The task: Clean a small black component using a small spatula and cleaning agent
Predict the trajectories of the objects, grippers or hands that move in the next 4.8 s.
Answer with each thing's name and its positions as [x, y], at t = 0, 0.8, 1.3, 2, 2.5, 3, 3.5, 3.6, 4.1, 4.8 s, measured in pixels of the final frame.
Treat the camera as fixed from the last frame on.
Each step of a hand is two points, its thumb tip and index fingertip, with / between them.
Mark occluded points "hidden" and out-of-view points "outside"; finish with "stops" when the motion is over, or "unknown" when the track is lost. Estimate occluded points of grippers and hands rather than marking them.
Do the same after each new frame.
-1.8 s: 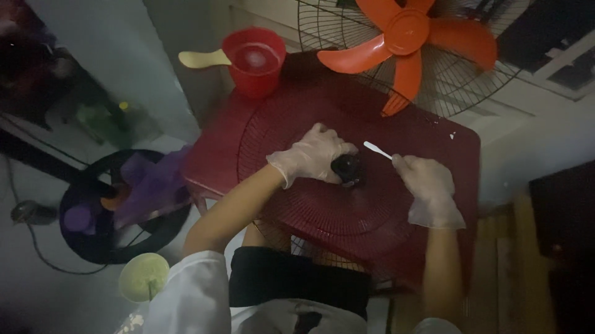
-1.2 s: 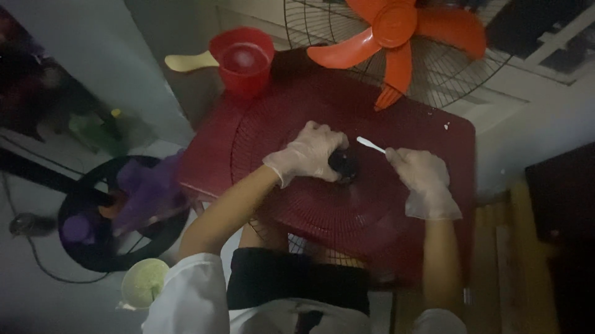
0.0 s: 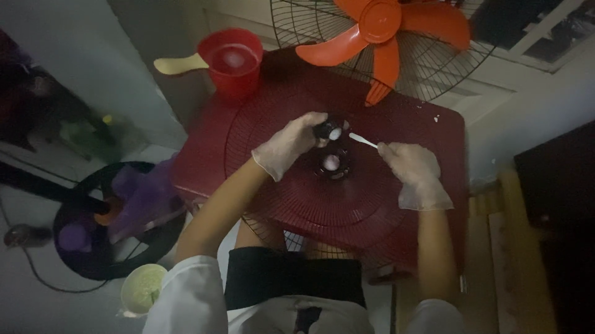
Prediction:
small black round cap: [328, 129] [334, 164] [333, 166] [335, 163] [334, 164] [338, 163] [333, 143] [334, 144] [331, 126] [341, 124]
white toothbrush: [373, 145] [373, 142] [372, 142] [372, 143] [371, 144] [371, 146] [373, 145] [373, 144] [373, 138] [368, 132]
left hand: [330, 116]/[335, 125] [311, 133]/[323, 112] [337, 181]/[348, 159] [337, 175]/[339, 155] [333, 175]/[342, 154] [338, 178]/[337, 159] [339, 161]/[342, 135] [339, 156]/[343, 138] [322, 116]/[325, 122] [332, 116]/[335, 122]
right hand: [382, 142]/[388, 167] [382, 140]/[391, 163] [380, 141]/[389, 165] [379, 144]/[388, 165] [379, 142]/[387, 166] [378, 142]/[388, 166] [378, 144]/[388, 166] [377, 142]/[388, 166] [384, 141]/[384, 157] [383, 136]/[390, 154]

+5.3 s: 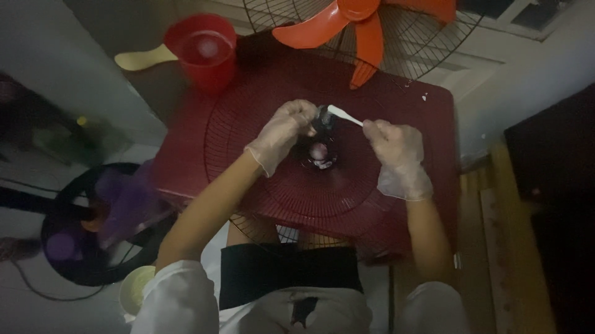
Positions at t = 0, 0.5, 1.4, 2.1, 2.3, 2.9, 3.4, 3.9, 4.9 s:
small black round cap: [322, 119] [322, 118] [320, 120] [319, 115] [312, 128] [317, 116] [330, 109] [317, 114] [304, 125]
white toothbrush: [354, 121] [346, 132] [356, 124] [351, 124] [342, 131] [351, 124] [348, 128] [342, 133] [345, 129]
left hand: [314, 117]/[318, 115] [312, 119]/[318, 116] [314, 114]/[322, 114] [314, 109]/[317, 109] [317, 114]/[313, 119] [308, 128]/[307, 97] [331, 124]/[327, 92] [321, 133]/[317, 106] [313, 103]/[311, 112]
right hand: [369, 120]/[380, 145] [360, 131]/[374, 147] [371, 128]/[378, 143] [365, 127]/[375, 144] [356, 133]/[366, 147] [365, 127]/[370, 138] [358, 129]/[368, 147] [356, 135]/[360, 146] [357, 124]/[367, 149]

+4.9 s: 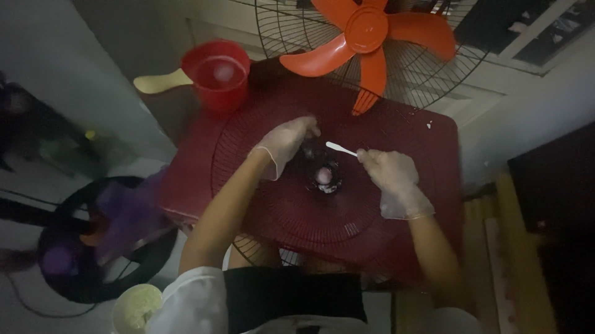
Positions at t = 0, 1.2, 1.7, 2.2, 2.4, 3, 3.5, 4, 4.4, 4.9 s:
small black round cap: [311, 148] [403, 147] hidden hidden hidden [290, 149] [271, 153] [269, 156] [273, 138] [280, 129]
white toothbrush: [351, 152] [445, 165] [431, 175] [420, 184] [416, 187] [313, 168] [296, 164] [297, 157] [304, 153] [318, 144]
left hand: [321, 127]/[318, 135] [408, 139]/[412, 138] [481, 228]/[518, 191] [430, 212]/[455, 183] [406, 151]/[420, 148] [288, 142]/[302, 146] [282, 135]/[289, 136] [285, 138]/[289, 139] [273, 125]/[284, 124] [272, 115]/[279, 127]
right hand: [363, 148]/[372, 173] [463, 188]/[455, 203] [153, 153]/[155, 156] [390, 196]/[388, 193] [424, 200]/[424, 195] [324, 179]/[335, 190] [309, 161]/[324, 184] [306, 157]/[319, 179] [314, 156]/[326, 175] [328, 149]/[335, 169]

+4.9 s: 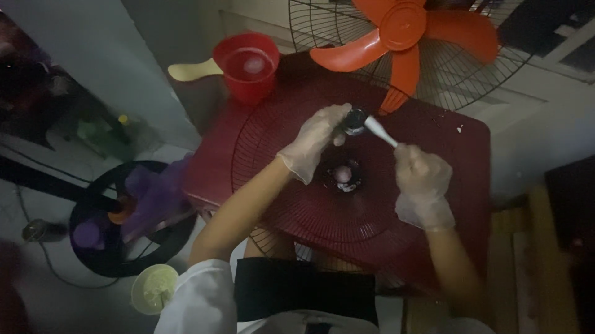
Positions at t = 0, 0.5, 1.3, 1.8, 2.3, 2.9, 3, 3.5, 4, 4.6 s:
small black round cap: [353, 122] [357, 125] [341, 124] [344, 132] [341, 151] [339, 156] [340, 159] [340, 161] [344, 140] [346, 142]
white toothbrush: [390, 140] [380, 143] [391, 143] [397, 140] [368, 163] [369, 165] [361, 173] [368, 168] [366, 159] [363, 163]
left hand: [349, 106]/[351, 119] [351, 110]/[348, 134] [341, 112]/[338, 118] [344, 117]/[343, 130] [343, 133]/[352, 146] [359, 143]/[356, 154] [356, 146]/[353, 156] [359, 144]/[356, 157] [345, 120]/[354, 125] [346, 125]/[354, 128]
right hand: [400, 146]/[406, 167] [393, 147]/[401, 169] [395, 147]/[409, 167] [399, 147]/[414, 166] [380, 158]/[402, 180] [382, 159]/[402, 185] [376, 164]/[397, 187] [376, 168]/[398, 183] [386, 164]/[395, 176] [381, 160]/[395, 172]

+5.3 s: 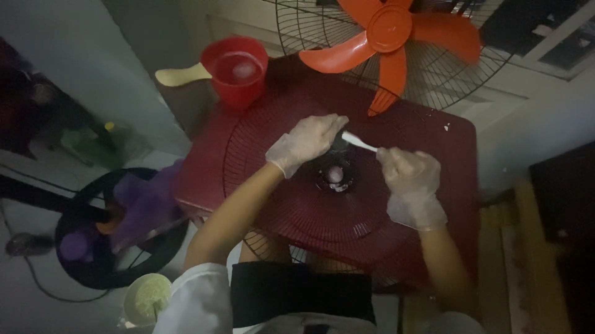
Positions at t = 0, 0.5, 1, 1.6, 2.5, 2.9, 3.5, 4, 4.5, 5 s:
small black round cap: [338, 142] [336, 147] [340, 139] [340, 141] [340, 144] [345, 153] [341, 148] [338, 161] [340, 164] hidden
white toothbrush: [369, 148] [364, 154] [359, 155] [363, 158] [371, 154] [375, 154] [369, 156] [365, 164] [369, 163] [375, 166]
left hand: [347, 121]/[339, 132] [350, 124]/[341, 136] [342, 113]/[342, 125] [344, 117]/[341, 127] [346, 122]/[349, 127] [352, 133]/[343, 141] [348, 127]/[341, 137] [356, 141]/[342, 147] [357, 153]/[341, 153] [355, 172]/[341, 159]
right hand: [380, 151]/[393, 173] [374, 154]/[395, 175] [363, 155]/[388, 179] [376, 153]/[392, 178] [377, 153]/[395, 179] [379, 155]/[381, 174] [381, 155]/[393, 180] [372, 160]/[390, 184] [375, 161]/[397, 183] [377, 162]/[402, 178]

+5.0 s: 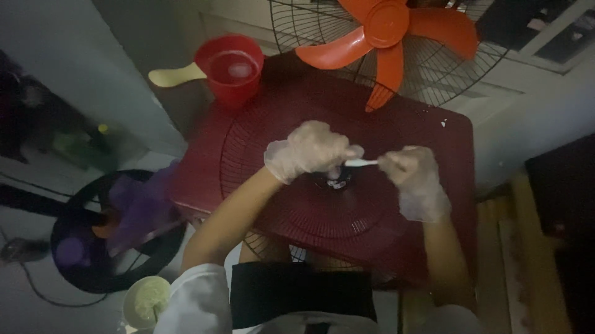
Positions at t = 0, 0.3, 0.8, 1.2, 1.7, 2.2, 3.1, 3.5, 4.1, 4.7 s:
small black round cap: hidden hidden hidden hidden hidden hidden hidden [348, 158] [348, 154] [345, 145]
white toothbrush: [371, 162] [371, 163] [364, 165] [364, 165] [357, 168] [361, 163] [365, 163] [376, 154] [380, 151] [384, 146]
left hand: [351, 169]/[337, 156] [357, 167]/[334, 157] [342, 170]/[338, 158] [355, 168]/[338, 157] [359, 152]/[332, 153] [354, 151]/[327, 151] [361, 156]/[337, 156] [359, 143]/[338, 149] [349, 133]/[338, 146] [346, 124]/[335, 139]
right hand: [373, 158]/[398, 174] [372, 159]/[397, 175] [371, 158]/[399, 174] [367, 162]/[398, 174] [364, 164]/[395, 174] [368, 160]/[399, 172] [369, 160]/[398, 172] [376, 154]/[403, 169] [382, 146]/[407, 165] [386, 147]/[406, 169]

